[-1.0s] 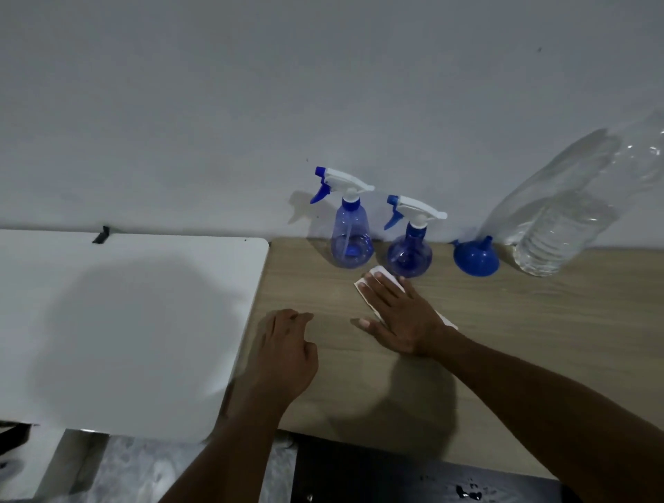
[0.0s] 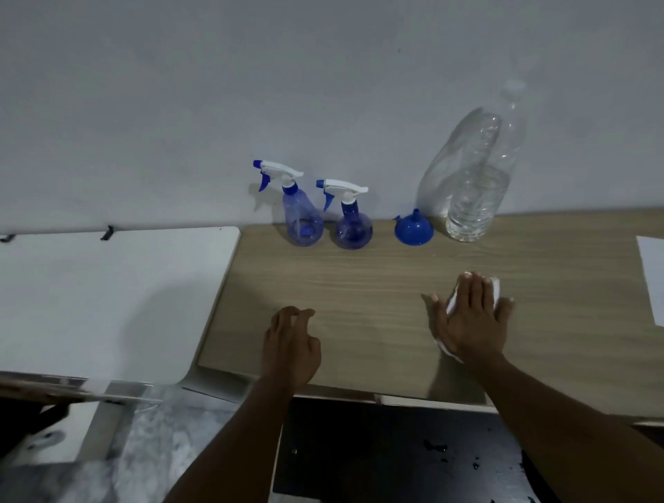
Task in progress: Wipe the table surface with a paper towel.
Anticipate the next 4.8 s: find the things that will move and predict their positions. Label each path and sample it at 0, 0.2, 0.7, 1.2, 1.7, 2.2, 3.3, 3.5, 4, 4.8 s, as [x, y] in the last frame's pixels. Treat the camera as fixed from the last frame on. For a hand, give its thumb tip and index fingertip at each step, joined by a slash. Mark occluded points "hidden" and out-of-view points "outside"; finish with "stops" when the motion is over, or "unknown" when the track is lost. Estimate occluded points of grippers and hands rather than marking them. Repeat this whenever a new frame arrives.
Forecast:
white paper towel: [471, 309] [438, 319] [262, 300] [273, 338] [472, 331] [522, 363] [248, 347] [266, 342] [324, 328] outside
left hand: [308, 344]/[312, 320] [279, 341]/[285, 317] [181, 350]/[190, 326] [216, 350]/[222, 328] [351, 354]/[354, 329] [326, 365]/[334, 338] [178, 374]/[187, 346] [186, 381]/[194, 351] [239, 330]/[249, 296] outside
right hand: [437, 295]/[470, 279] [402, 298]/[446, 291] [226, 299]/[262, 274] [256, 371]/[256, 327] [448, 352]/[455, 309] [474, 340]/[529, 344] [239, 368]/[241, 350] [263, 369]/[270, 358] [327, 331]/[326, 325] outside

